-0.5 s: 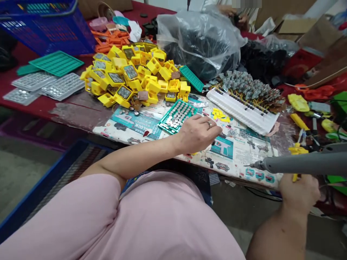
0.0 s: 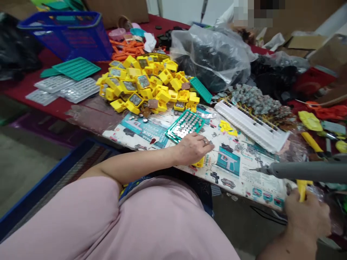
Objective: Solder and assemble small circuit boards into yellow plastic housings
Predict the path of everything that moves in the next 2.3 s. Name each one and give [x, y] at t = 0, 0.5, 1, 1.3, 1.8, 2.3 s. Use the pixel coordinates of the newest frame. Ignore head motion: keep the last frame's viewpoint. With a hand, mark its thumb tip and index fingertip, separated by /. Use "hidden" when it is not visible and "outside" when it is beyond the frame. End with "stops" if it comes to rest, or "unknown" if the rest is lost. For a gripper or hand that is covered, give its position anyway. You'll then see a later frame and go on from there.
yellow soldering iron: [302, 189] [301, 180] stops
brown circuit board with wired speaker: hidden [208, 141] [207, 99] [209, 98] [206, 107] hidden
left hand: [209, 147]/[212, 146] [211, 141]/[215, 143] [209, 97]/[210, 98] [209, 95]/[213, 96] [205, 105]/[207, 106] [213, 128]/[215, 129]

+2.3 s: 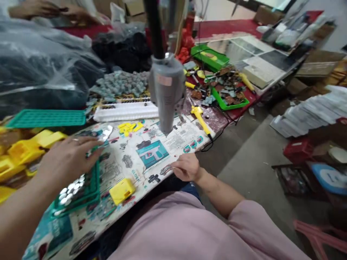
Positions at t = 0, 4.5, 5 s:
right hand: [176, 165]/[174, 165] [220, 88]/[216, 88] [227, 82]/[224, 86]

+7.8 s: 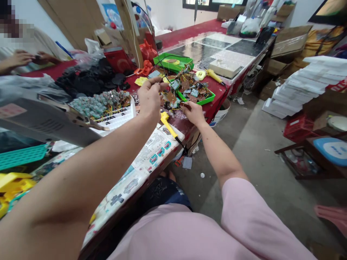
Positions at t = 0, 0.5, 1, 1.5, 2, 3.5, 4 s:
small round speaker: hidden hidden hidden [181, 103] [198, 111] [113, 245] outside
scrap circuit board with thin wires: [172, 101] [172, 97] [166, 97] [173, 92] hidden hidden hidden
left hand: [159, 88]/[161, 80] [144, 82]/[147, 69] [126, 86]/[129, 71] [148, 82]/[152, 69] unknown
right hand: [181, 106]/[181, 106] [182, 100]/[182, 98] [175, 114]/[174, 114] [178, 100]/[178, 103] [200, 111]/[197, 106] [120, 240]/[107, 247] [166, 139]/[169, 133]

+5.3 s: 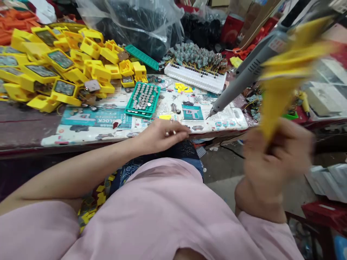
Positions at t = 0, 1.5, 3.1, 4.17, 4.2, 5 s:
yellow soldering iron: hidden [193, 97] hidden [196, 125] [196, 125] [193, 123]
left hand: [186, 131]/[191, 132] [169, 112]/[168, 113] [170, 113]/[169, 118] stops

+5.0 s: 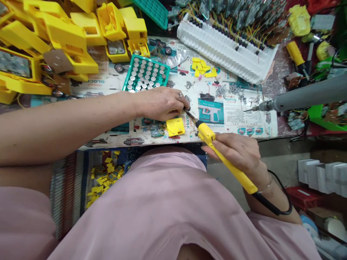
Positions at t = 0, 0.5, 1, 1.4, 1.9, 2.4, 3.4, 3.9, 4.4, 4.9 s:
yellow soldering iron: [217, 149] [220, 150] [222, 153] [217, 149] [238, 150] [245, 142] [238, 144] [219, 133] [212, 134] [229, 148]
grey-green circuit board with wires: [157, 131] [157, 131] [157, 131] [157, 131] [157, 131] [157, 131] [162, 126] hidden hidden hidden
right hand: [206, 148]/[212, 147] [208, 150]/[216, 149] [210, 151]/[216, 150] [206, 148]/[213, 147] [218, 150]/[232, 145] [226, 147]/[250, 127] [227, 138]/[241, 122] [206, 133]/[213, 129] [199, 132]/[204, 130] [215, 150]/[231, 142]

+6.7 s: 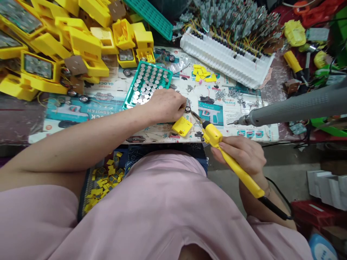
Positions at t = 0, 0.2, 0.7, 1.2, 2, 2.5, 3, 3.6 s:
yellow soldering iron: [223, 149] [223, 148] [218, 147] [218, 147] [225, 148] [226, 147] [233, 148] [225, 150]
right hand: [212, 148]/[217, 147] [213, 144]/[218, 139] [207, 144]/[215, 144] [209, 147]/[215, 146] [213, 144]/[222, 145] [214, 142]/[224, 134] [222, 144]/[232, 134] [216, 147]/[224, 141]

